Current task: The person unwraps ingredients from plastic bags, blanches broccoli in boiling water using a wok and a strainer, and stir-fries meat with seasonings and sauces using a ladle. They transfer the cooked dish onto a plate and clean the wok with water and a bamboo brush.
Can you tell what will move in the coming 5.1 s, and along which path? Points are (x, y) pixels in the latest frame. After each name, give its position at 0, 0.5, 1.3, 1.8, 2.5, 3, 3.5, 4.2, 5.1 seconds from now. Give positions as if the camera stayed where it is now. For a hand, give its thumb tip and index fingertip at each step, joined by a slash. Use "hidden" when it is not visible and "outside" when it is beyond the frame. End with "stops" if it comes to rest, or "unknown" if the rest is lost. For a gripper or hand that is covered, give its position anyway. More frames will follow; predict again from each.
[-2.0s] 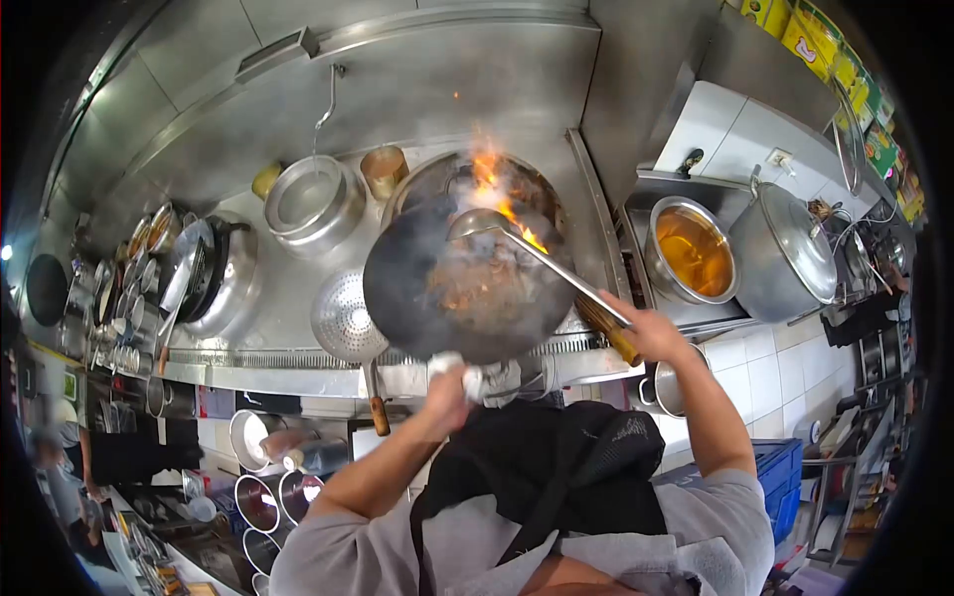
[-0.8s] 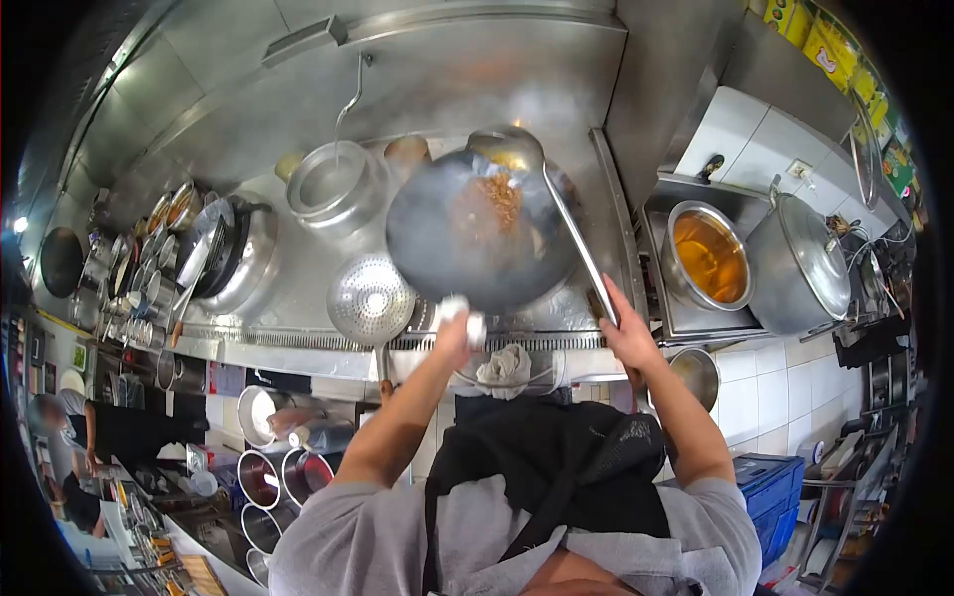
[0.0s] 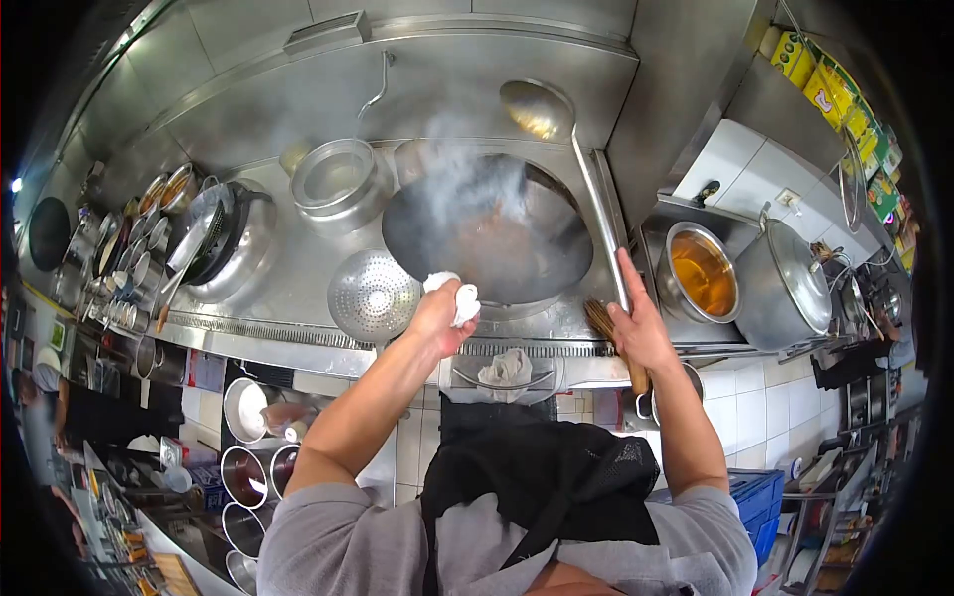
long steel ladle with wooden handle: (593, 194) (517, 269) (586, 258) (503, 277) outside outside outside outside outside
small folded white cloth: (455, 295) (467, 283) (476, 283) (426, 464) outside outside outside outside outside
stir-fried meat pieces: (493, 241) (490, 226) (550, 216) (398, 252) outside outside outside outside outside
left hand: (457, 277)/(465, 285) (477, 280)/(476, 282) (479, 270)/(484, 279) (410, 451)/(425, 451) outside outside outside outside outside
right hand: (611, 310)/(622, 254) (543, 305)/(536, 290) (619, 290)/(607, 271) (575, 296)/(534, 276) outside outside outside outside outside

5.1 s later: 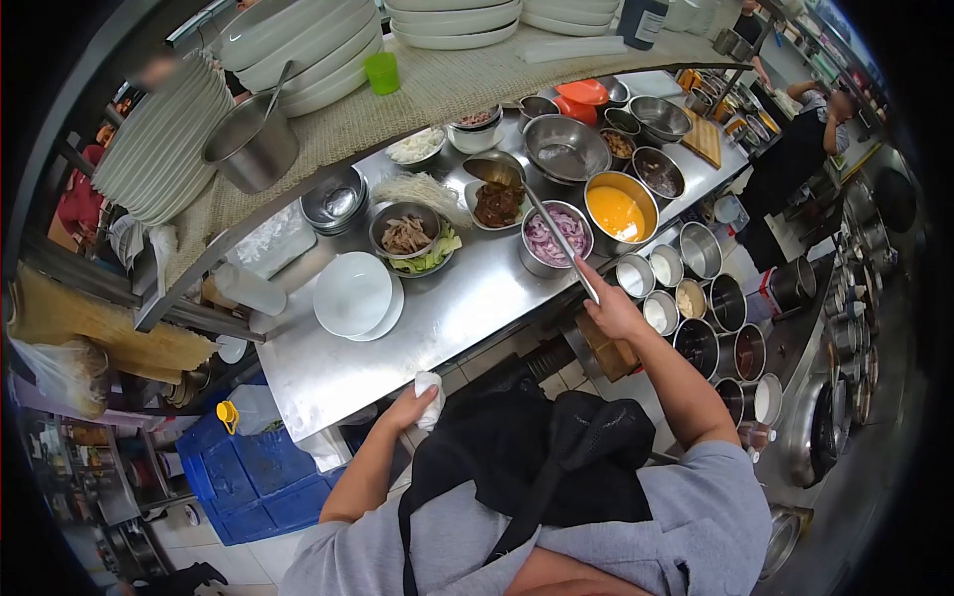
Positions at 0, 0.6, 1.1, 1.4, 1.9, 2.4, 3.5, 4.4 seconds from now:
long steel ladle with wooden handle: (546, 221) (562, 247) (769, 523) outside outside outside outside outside
small folded white cloth: (429, 399) (452, 339) (543, 454) (599, 539) (682, 593) outside hidden (674, 554)
left hand: (433, 385)/(433, 391) (460, 327)/(461, 329) (561, 448)/(547, 453) (613, 542)/(601, 534) (696, 595)/(676, 589) outside outside (701, 546)/(710, 539)
right hand: (591, 305)/(583, 256) (584, 306)/(577, 270) outside/(725, 565) outside outside outside outside outside

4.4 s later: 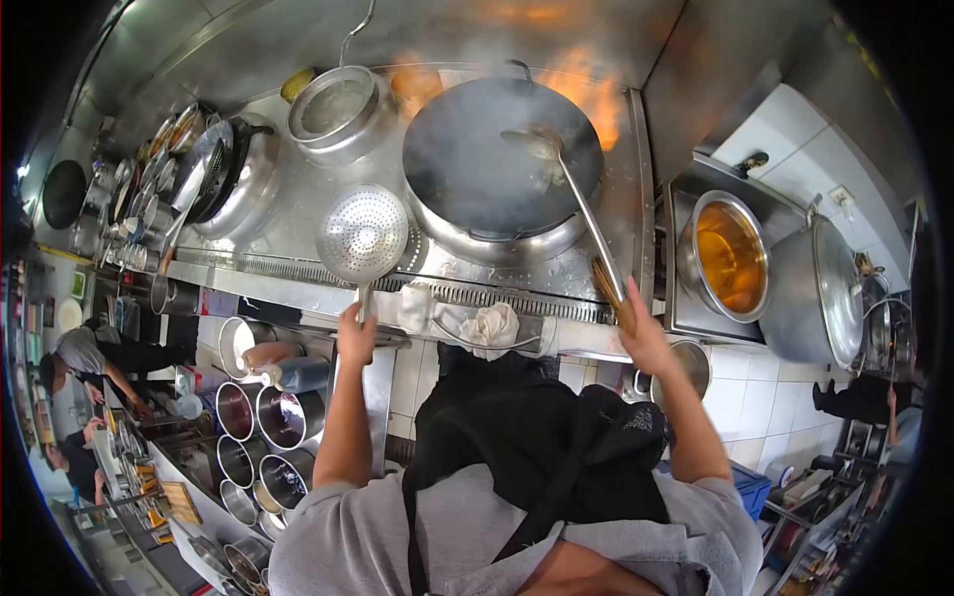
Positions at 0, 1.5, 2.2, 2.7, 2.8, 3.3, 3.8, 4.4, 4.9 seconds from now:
long steel ladle with wooden handle: (581, 209) (418, 80) (593, 170) (537, 199) (520, 209) (437, 201) (423, 155) (435, 116) (444, 148)
perforated steel strainer with wooden handle: (362, 237) (423, 131) (453, 129) (343, 186) (340, 227) (371, 237) stops
bamboo wok brush: (608, 292) (608, 292) (608, 292) (608, 292) (608, 292) (608, 292) (625, 307) (536, 156) (511, 172)
left hand: (376, 316)/(363, 305) (420, 213)/(417, 220) (476, 225)/(451, 201) (370, 312)/(355, 284) (357, 329)/(351, 314) (434, 243)/(411, 194) (341, 134)/(342, 133) (404, 66)/(402, 66) (412, 154)/(410, 151)
right hand: (623, 332)/(632, 278) (442, 105)/(446, 90) (591, 264)/(606, 210) (552, 293)/(565, 243) (550, 280)/(559, 242) (542, 272)/(528, 258) (630, 329)/(632, 318) (560, 165)/(564, 155) (535, 192)/(529, 171)

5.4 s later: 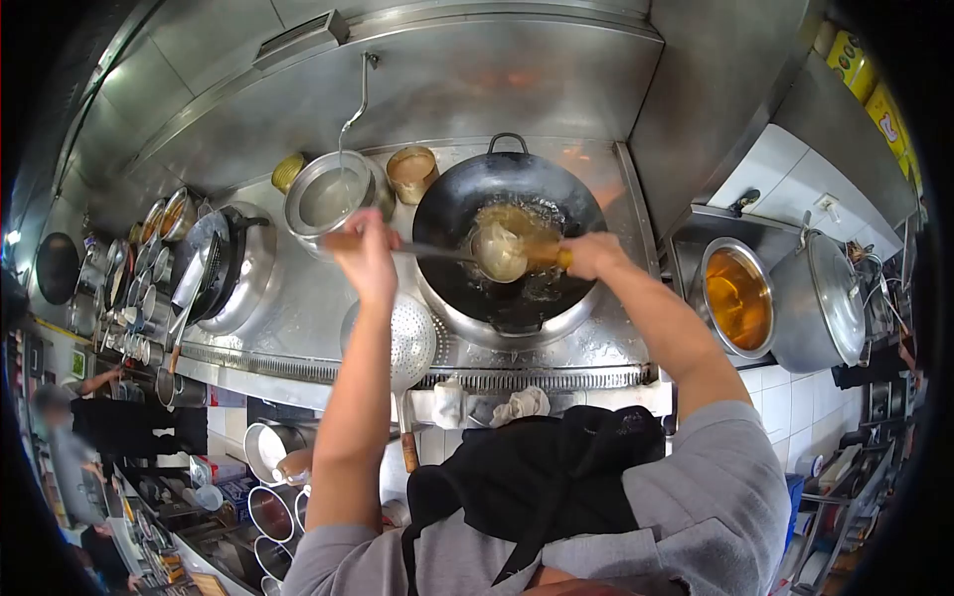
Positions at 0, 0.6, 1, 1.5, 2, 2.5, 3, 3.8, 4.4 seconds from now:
long steel ladle with wooden handle: (432, 250) (442, 193) (440, 202) (458, 215) (517, 305) (422, 324) (447, 323) (435, 281) (450, 247)
bamboo wok brush: (540, 253) (499, 255) (500, 268) (520, 254) (568, 244) (527, 255) (534, 230) (741, 145) (789, 135)
left hand: (377, 219)/(377, 217) (400, 114)/(399, 116) (394, 116)/(391, 117) (425, 118)/(417, 117) (569, 361)/(581, 350) (375, 361)/(376, 362) (400, 379)/(413, 363) (379, 327)/(364, 328) (437, 318)/(422, 335)
right hand: (566, 273)/(556, 252) (530, 270)/(514, 243) (535, 279)/(519, 256) (550, 271)/(545, 257) (609, 265)/(594, 237) (570, 286)/(554, 239) (571, 277)/(555, 225) (670, 189)/(714, 157) (718, 175)/(764, 148)

